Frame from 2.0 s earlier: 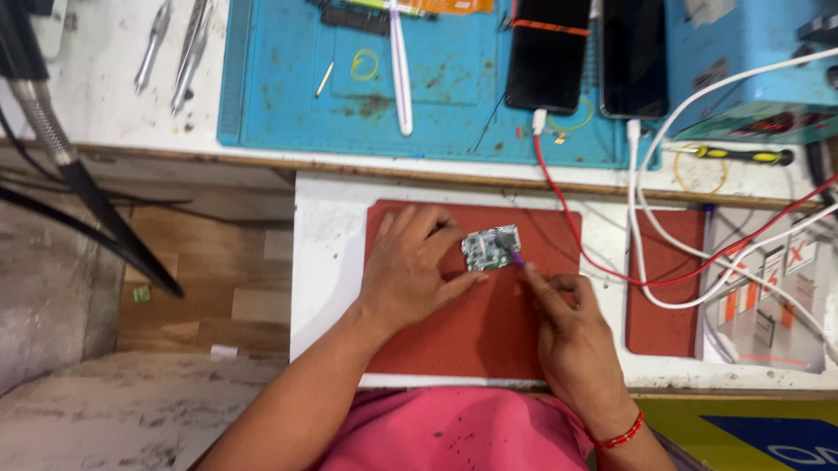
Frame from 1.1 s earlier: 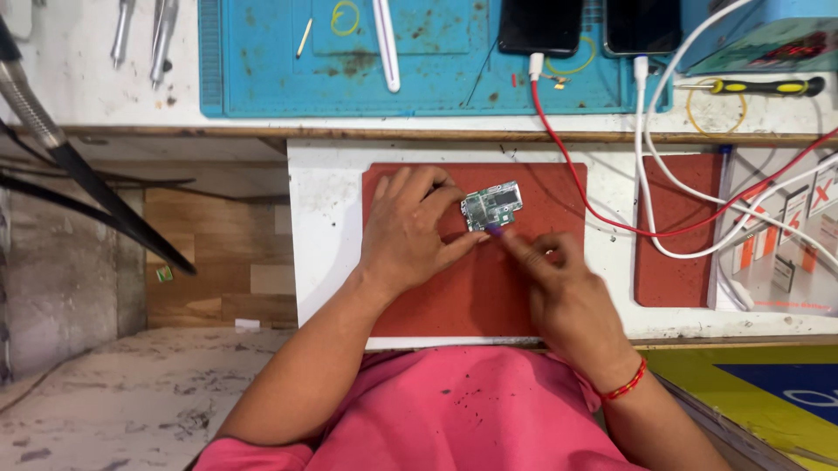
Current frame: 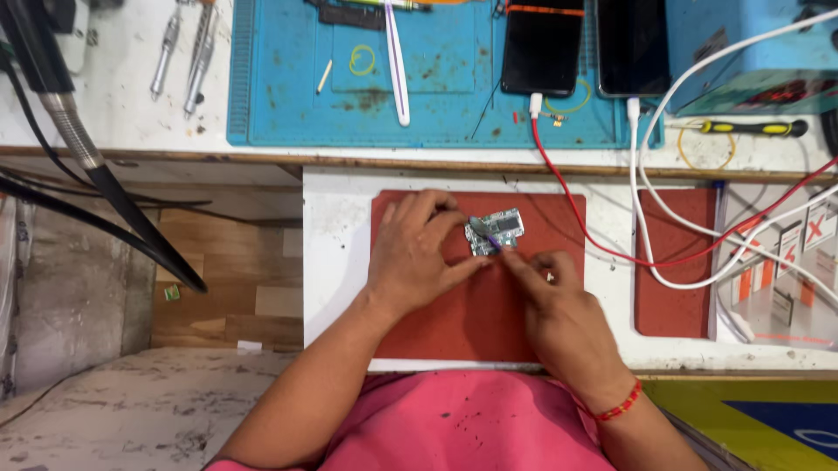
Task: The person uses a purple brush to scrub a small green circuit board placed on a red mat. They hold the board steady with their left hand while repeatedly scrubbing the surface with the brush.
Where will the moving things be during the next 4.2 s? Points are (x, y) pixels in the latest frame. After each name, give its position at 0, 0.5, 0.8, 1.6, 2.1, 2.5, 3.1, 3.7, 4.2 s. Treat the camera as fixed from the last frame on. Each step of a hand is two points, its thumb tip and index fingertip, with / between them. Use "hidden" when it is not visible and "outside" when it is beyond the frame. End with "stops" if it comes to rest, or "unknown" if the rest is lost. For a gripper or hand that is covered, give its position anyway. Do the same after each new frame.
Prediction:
purple brush: (494, 242) (503, 246) (521, 234) (512, 239) (515, 249) (524, 241) (501, 248) (526, 245) (533, 233)
right hand: (541, 297)/(507, 252) (544, 299)/(514, 250) (551, 300)/(524, 249) (548, 290)/(523, 244) (552, 307)/(525, 257) (548, 291)/(535, 248) (541, 300)/(513, 253) (555, 295)/(541, 255) (563, 286)/(546, 244)

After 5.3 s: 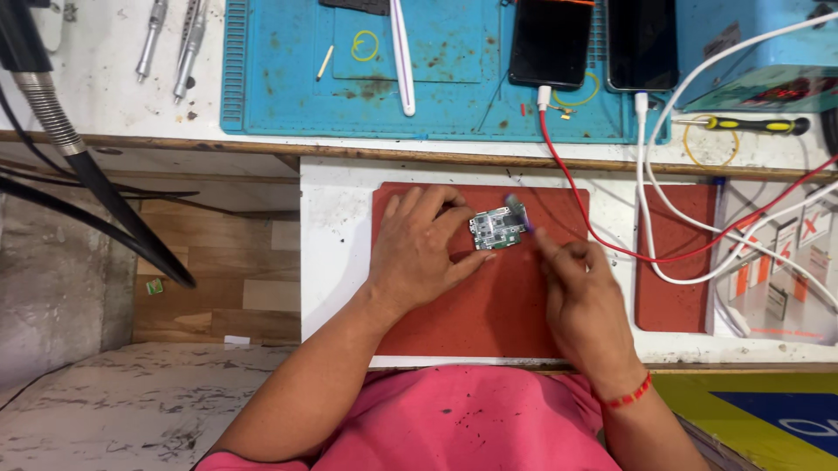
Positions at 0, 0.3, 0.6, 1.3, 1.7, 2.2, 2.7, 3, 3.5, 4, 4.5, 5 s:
purple brush: (526, 224) (517, 245) (481, 242) (485, 242) (531, 225) (501, 235) (522, 235) (528, 238) (504, 253) (494, 253) (498, 253) (525, 227)
right hand: (553, 271)/(539, 234) (558, 294)/(531, 249) (533, 295)/(500, 253) (535, 294)/(500, 251) (551, 288)/(537, 238) (535, 288)/(512, 247) (562, 292)/(532, 239) (567, 293)/(544, 245) (544, 301)/(514, 255) (536, 307)/(509, 263) (542, 299)/(513, 259) (552, 277)/(537, 235)

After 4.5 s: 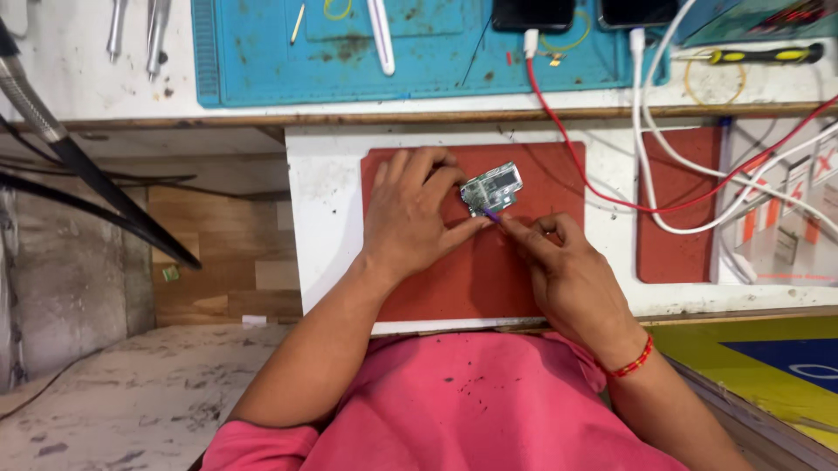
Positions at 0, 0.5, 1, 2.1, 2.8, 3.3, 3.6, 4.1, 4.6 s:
purple brush: (490, 213) (516, 184) (526, 176) (472, 209) (511, 220) (492, 214) (507, 193) (530, 200) (516, 208)
right hand: (539, 258)/(505, 219) (548, 234)/(528, 191) (554, 226)/(536, 183) (533, 256)/(490, 214) (568, 270)/(527, 218) (547, 267)/(509, 220) (547, 247)/(517, 198) (562, 255)/(545, 208) (553, 260)/(526, 215)

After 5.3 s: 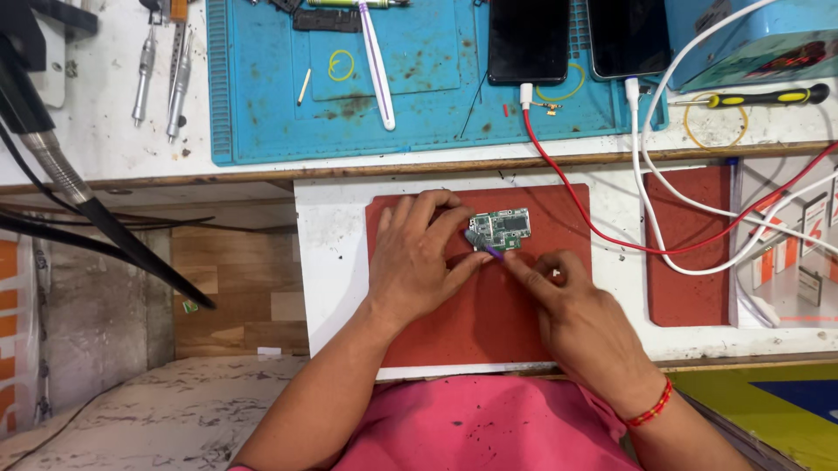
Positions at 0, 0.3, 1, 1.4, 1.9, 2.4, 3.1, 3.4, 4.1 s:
purple brush: (492, 251) (502, 244) (500, 235) (495, 245) (504, 265) (494, 254) (492, 263) (508, 257) (521, 250)
right hand: (550, 301)/(510, 256) (550, 293)/(515, 250) (546, 288)/(515, 242) (546, 295)/(506, 247) (555, 323)/(514, 268) (538, 315)/(505, 263) (543, 321)/(505, 270) (547, 312)/(519, 260) (562, 308)/(532, 251)

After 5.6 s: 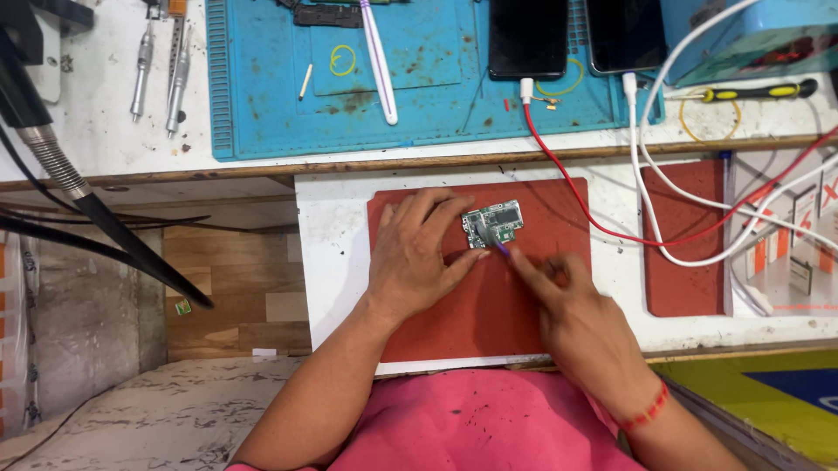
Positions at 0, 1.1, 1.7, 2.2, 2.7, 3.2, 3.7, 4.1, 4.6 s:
purple brush: (501, 249) (524, 226) (501, 251) (493, 246) (510, 231) (523, 227) (520, 230) (509, 243) (500, 246)
right hand: (553, 302)/(516, 250) (557, 279)/(534, 231) (545, 304)/(513, 256) (543, 297)/(504, 246) (551, 285)/(521, 233) (554, 276)/(538, 229) (549, 283)/(531, 236) (536, 288)/(517, 241) (553, 286)/(512, 240)

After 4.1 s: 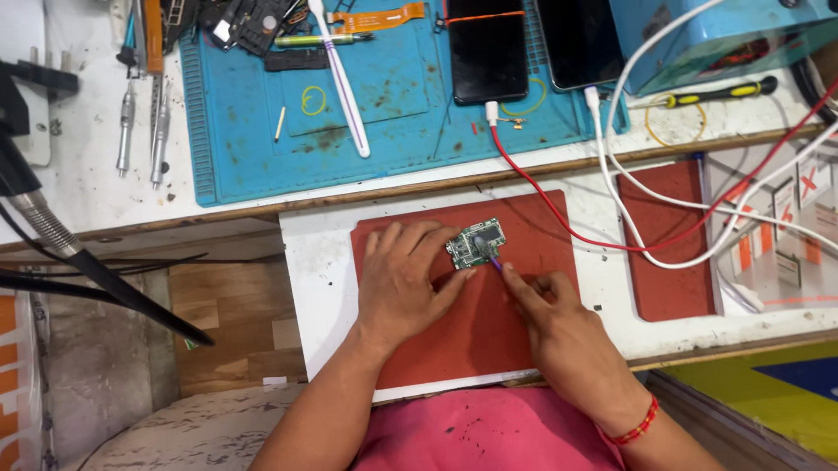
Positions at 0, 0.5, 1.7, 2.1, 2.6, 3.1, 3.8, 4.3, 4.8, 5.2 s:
purple brush: (495, 262) (486, 266) (470, 283) (464, 253) (420, 243) (430, 286) (434, 260) (444, 252) (426, 249) (446, 267)
small green circuit board: (477, 243) (478, 242) (470, 250) (476, 235) (472, 240) (465, 248) (460, 251) (451, 256) (448, 256) (444, 247)
left hand: (468, 275)/(454, 232) (469, 274)/(454, 230) (448, 319)/(461, 288) (423, 296)/(442, 258) (431, 293)/(425, 263) (400, 324)/(406, 289) (411, 299)/(424, 263) (414, 278)/(427, 259) (397, 277)/(410, 261) (419, 296)/(431, 272)
right hand: (526, 304)/(502, 259) (542, 301)/(498, 259) (497, 256)/(479, 243) (485, 258)/(487, 213) (498, 250)/(493, 220) (489, 254)/(486, 225) (486, 258)/(480, 230) (479, 266)/(477, 228) (479, 265)/(472, 234) (472, 257)/(478, 204)

